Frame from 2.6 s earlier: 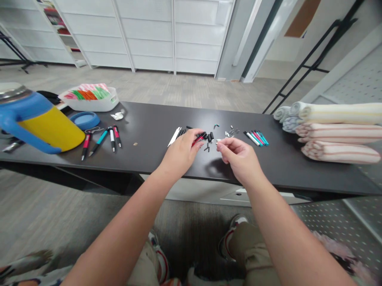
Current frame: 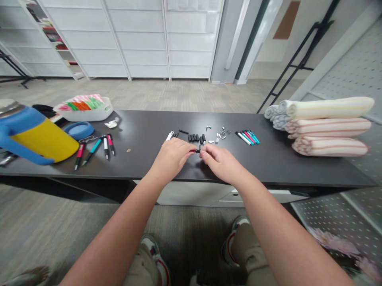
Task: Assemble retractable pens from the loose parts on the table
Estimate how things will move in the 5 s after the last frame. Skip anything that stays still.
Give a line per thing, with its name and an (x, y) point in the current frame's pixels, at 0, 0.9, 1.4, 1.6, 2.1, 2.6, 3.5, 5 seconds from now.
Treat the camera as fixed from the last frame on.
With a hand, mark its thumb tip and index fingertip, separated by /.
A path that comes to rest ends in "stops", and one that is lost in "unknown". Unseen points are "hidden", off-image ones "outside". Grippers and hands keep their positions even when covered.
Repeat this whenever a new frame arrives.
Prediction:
red pen with black grip: (195, 151) (198, 150) (167, 146) (170, 147) (164, 145) (181, 144) (187, 145) (128, 134)
left hand: (193, 153)/(195, 151) (193, 154)/(197, 150) (168, 130)/(166, 124) (171, 131)/(167, 125) (164, 129)/(158, 127) (175, 132)/(163, 132) (182, 136)/(171, 134) (129, 121)/(121, 112)
right hand: (201, 153)/(203, 160) (206, 144)/(210, 159) (231, 138)/(232, 129) (230, 134)/(231, 132) (225, 141)/(225, 142) (199, 155)/(202, 153) (199, 154)/(197, 161) (235, 141)/(235, 136)

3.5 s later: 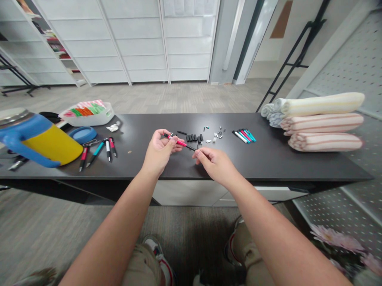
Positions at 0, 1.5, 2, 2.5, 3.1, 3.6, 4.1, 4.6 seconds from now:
red pen with black grip: (183, 144) (128, 136) (133, 140) (128, 151) stops
white pen barrel with black end: (240, 137) (240, 137) (240, 137) (238, 138) (212, 128) (172, 145) stops
left hand: (179, 136)/(169, 135) (129, 124)/(122, 116) (138, 142)/(134, 137) (164, 145)/(163, 148) (185, 140)/(183, 137) (176, 140)/(180, 147) (182, 145)/(183, 152) (182, 145)/(184, 152)
right hand: (196, 153)/(195, 160) (231, 140)/(232, 135) (240, 142)/(243, 139) (241, 142)/(242, 142) (218, 138)/(215, 136) (208, 144)/(207, 140) (208, 144)/(206, 146) (206, 143)/(204, 144)

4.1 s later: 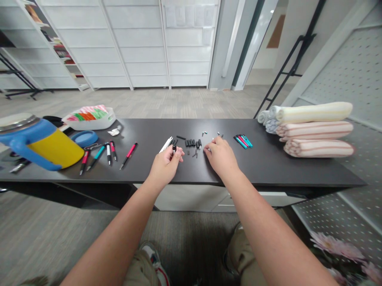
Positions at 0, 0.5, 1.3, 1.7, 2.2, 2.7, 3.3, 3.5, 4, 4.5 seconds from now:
white pen barrel with black end: (173, 152) (174, 151) (178, 156) (178, 156) (180, 156) stops
left hand: (180, 150)/(182, 156) (181, 150)/(183, 156) (186, 154)/(185, 162) (187, 154)/(185, 162) (187, 156)/(185, 163) stops
right hand: (206, 149)/(205, 150) (204, 148)/(202, 149) (206, 152)/(203, 153) (206, 152)/(204, 154) (206, 151)/(202, 145) (217, 149)/(213, 148) stops

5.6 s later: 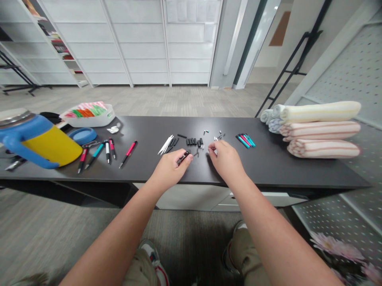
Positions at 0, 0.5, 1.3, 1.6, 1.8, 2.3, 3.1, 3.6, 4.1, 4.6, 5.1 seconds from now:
left hand: (192, 157)/(187, 164) (192, 158)/(188, 166) (194, 161)/(185, 169) (194, 160)/(187, 168) (193, 160)/(191, 166) (191, 157)/(193, 160) (192, 159)/(194, 162) (193, 160)/(194, 163) (193, 161)/(191, 167) stops
right hand: (211, 150)/(209, 151) (211, 152)/(209, 150) (207, 153)/(206, 154) (204, 153)/(202, 155) (200, 155)/(198, 156) (197, 158)/(193, 157) stops

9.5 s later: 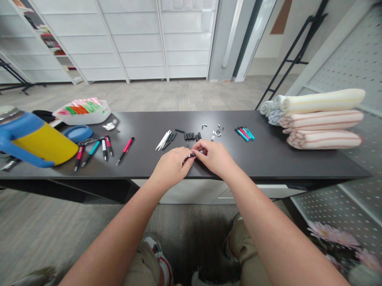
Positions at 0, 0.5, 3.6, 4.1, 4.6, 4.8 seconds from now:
white pen barrel with black end: (189, 156) (188, 158) hidden hidden (213, 200) (181, 149)

